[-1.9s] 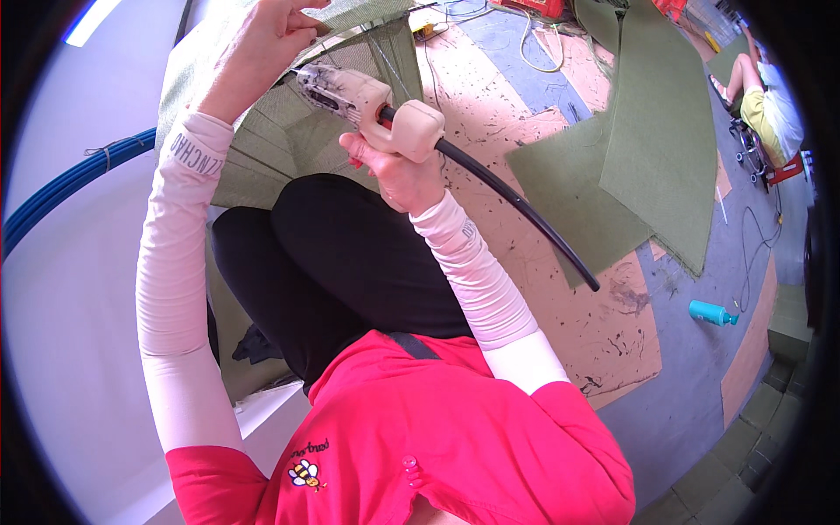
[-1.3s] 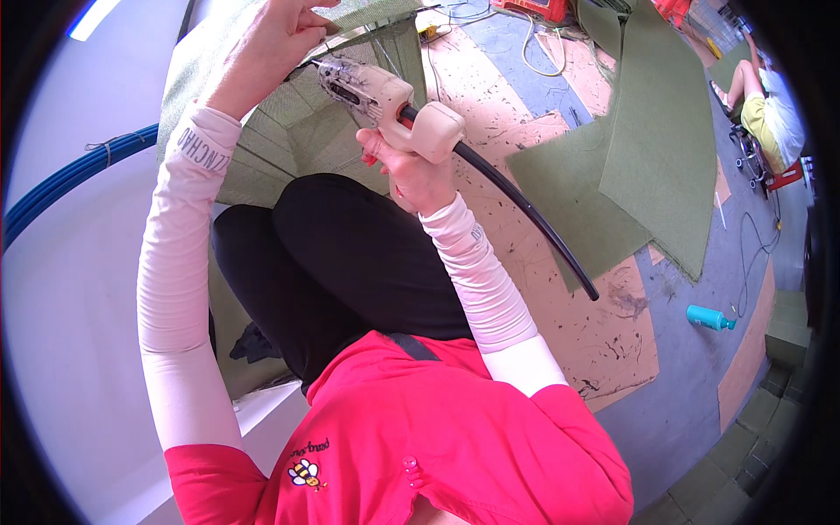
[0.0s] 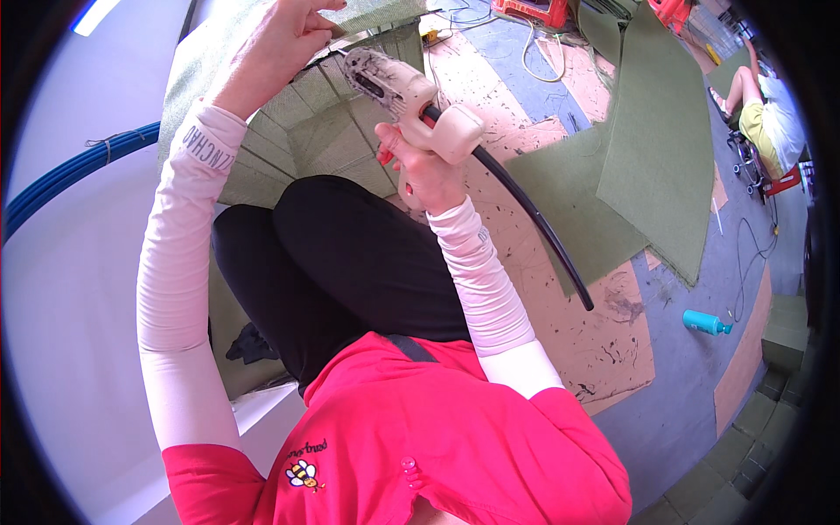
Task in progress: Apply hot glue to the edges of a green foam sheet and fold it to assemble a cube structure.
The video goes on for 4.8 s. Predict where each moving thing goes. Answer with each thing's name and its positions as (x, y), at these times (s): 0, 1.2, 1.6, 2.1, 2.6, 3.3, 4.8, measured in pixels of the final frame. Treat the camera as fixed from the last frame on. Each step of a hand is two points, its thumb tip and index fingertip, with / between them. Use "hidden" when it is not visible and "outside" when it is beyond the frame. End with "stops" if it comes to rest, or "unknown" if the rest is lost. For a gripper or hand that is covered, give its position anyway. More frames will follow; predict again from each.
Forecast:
white hot glue gun: (412, 102) (428, 98) (445, 97) (423, 97) (423, 98) (372, 109) (400, 107)
right hand: (376, 132)/(384, 136) (396, 122)/(397, 136) (404, 117)/(411, 122) (389, 123)/(395, 129) (387, 126)/(393, 131) (348, 141)/(356, 146) (367, 134)/(374, 141)

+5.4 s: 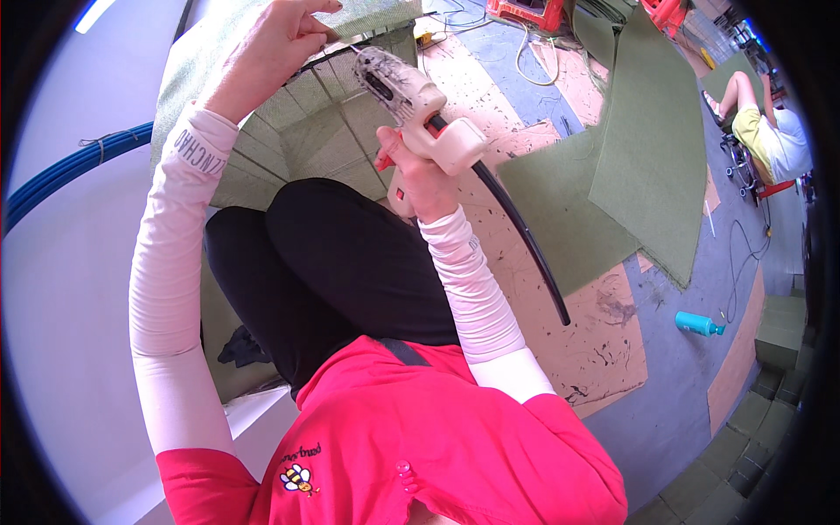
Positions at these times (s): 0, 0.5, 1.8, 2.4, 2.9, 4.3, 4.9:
white hot glue gun: (419, 109) (443, 103) (468, 98) (464, 97) (467, 98) (453, 104) (508, 111)
left hand: (321, 37)/(339, 9) (321, 36)/(339, 7) (321, 40)/(338, 9) (321, 38)/(337, 9) (321, 36)/(339, 7) (322, 35)/(338, 7) (333, 49)/(356, 15)
right hand: (387, 130)/(389, 140) (407, 122)/(408, 127) (431, 110)/(430, 116) (427, 109)/(428, 122) (431, 109)/(432, 126) (417, 120)/(417, 132) (472, 114)/(466, 126)

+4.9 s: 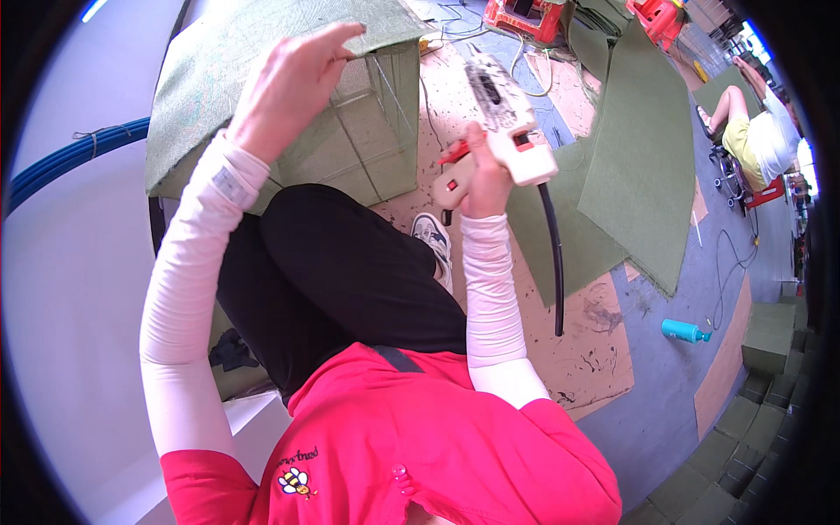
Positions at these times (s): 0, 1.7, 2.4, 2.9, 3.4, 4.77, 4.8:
white hot glue gun: (505, 125) (491, 101) (504, 199) (506, 200) (516, 211) stops
green sheet-covered cube: (289, 92) (311, 64) (322, 48) (322, 48) (322, 48) (330, 41) (328, 41)
left hand: (339, 56)/(364, 23) (387, 56)/(391, 12) (399, 86)/(415, 61) (395, 85)/(412, 63) (386, 79)/(396, 56) (382, 71)/(358, 11) (381, 70)/(359, 11)
right hand: (469, 126)/(462, 137) (459, 137)/(451, 132) (502, 194)/(486, 201) (499, 189)/(502, 194) (400, 77)/(398, 85) (403, 67)/(416, 65) (401, 68)/(413, 65)

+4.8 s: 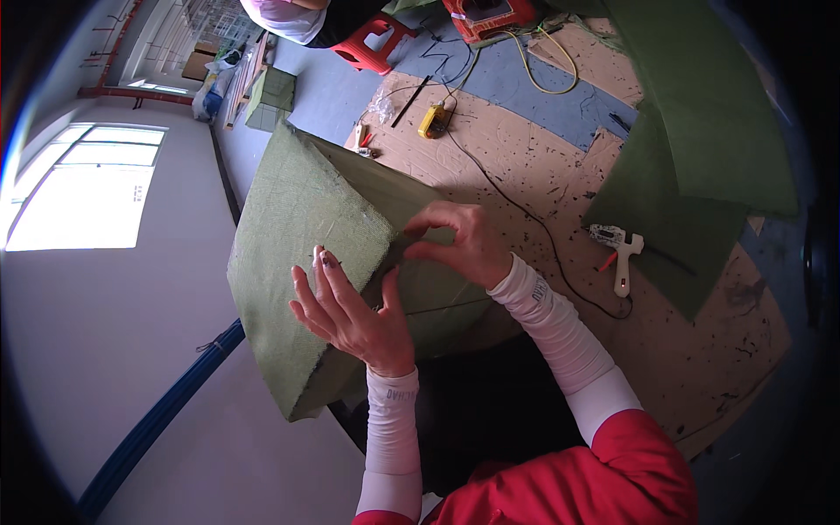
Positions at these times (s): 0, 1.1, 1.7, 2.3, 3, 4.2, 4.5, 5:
green sheet-covered cube: (335, 256) (327, 263) (327, 266) (328, 271) (330, 277) (334, 268) (333, 268) (330, 276)
left hand: (395, 265)/(322, 255) (374, 280)/(330, 251) (384, 283)/(338, 252) (379, 309)/(407, 301) (385, 296)/(403, 295) (392, 296)/(336, 265) (404, 300)/(364, 283) (388, 298)/(409, 296)
right hand: (409, 251)/(420, 231) (417, 245)/(426, 221) (426, 239)/(432, 221) (439, 228)/(444, 213) (440, 219)/(447, 208) (446, 219)/(452, 207) stops

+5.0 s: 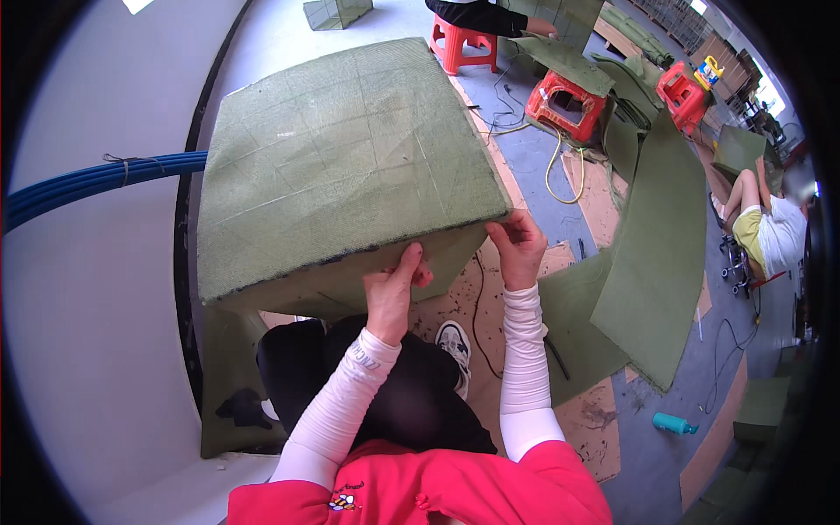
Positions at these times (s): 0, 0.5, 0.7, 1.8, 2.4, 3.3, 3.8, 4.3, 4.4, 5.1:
left hand: (411, 245)/(421, 255) (416, 243)/(418, 250) (419, 243)/(419, 247) (431, 297)/(427, 295) (407, 239)/(407, 229) (402, 240)/(401, 234) (446, 244)/(448, 221) (440, 235)/(452, 205) (438, 237)/(451, 203) (485, 225)/(500, 177)
right hand: (486, 224)/(496, 216) (484, 226)/(495, 217) (503, 236)/(518, 227) (432, 235)/(438, 225) (428, 236)/(428, 224) (464, 235)/(464, 211) (467, 230)/(464, 217) (484, 248)/(507, 191) (493, 239)/(518, 191) (502, 225)/(515, 196)

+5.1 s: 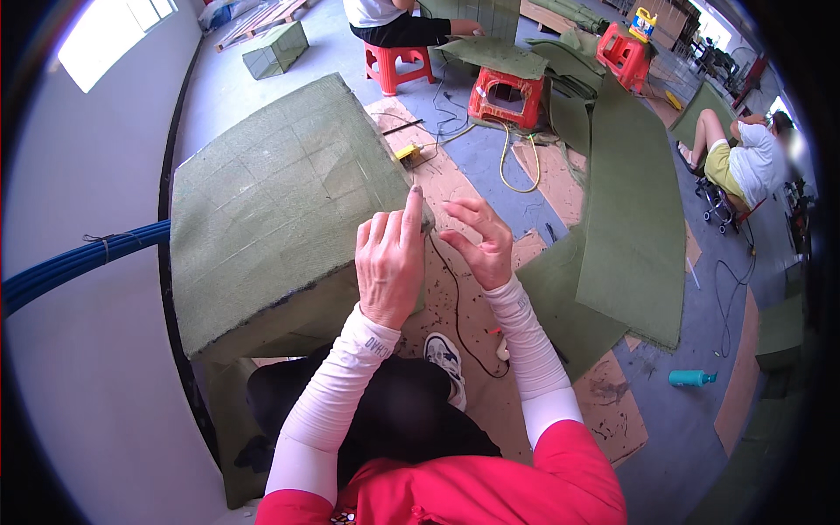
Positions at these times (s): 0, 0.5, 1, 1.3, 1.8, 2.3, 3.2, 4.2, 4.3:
left hand: (419, 236)/(415, 188) (420, 233)/(420, 192) (385, 279)/(350, 239) (375, 304)/(366, 289) (358, 329)/(349, 318) (340, 337)/(335, 321) (198, 374)/(207, 372) (213, 372)/(215, 367) (214, 376)/(213, 369)
right hand: (438, 231)/(442, 201) (440, 224)/(430, 214) (451, 233)/(455, 211) (424, 229)/(431, 195) (459, 228)/(472, 201) (356, 312)/(346, 278) (459, 223)/(456, 219) (454, 312)/(453, 311) (451, 319)/(451, 320)

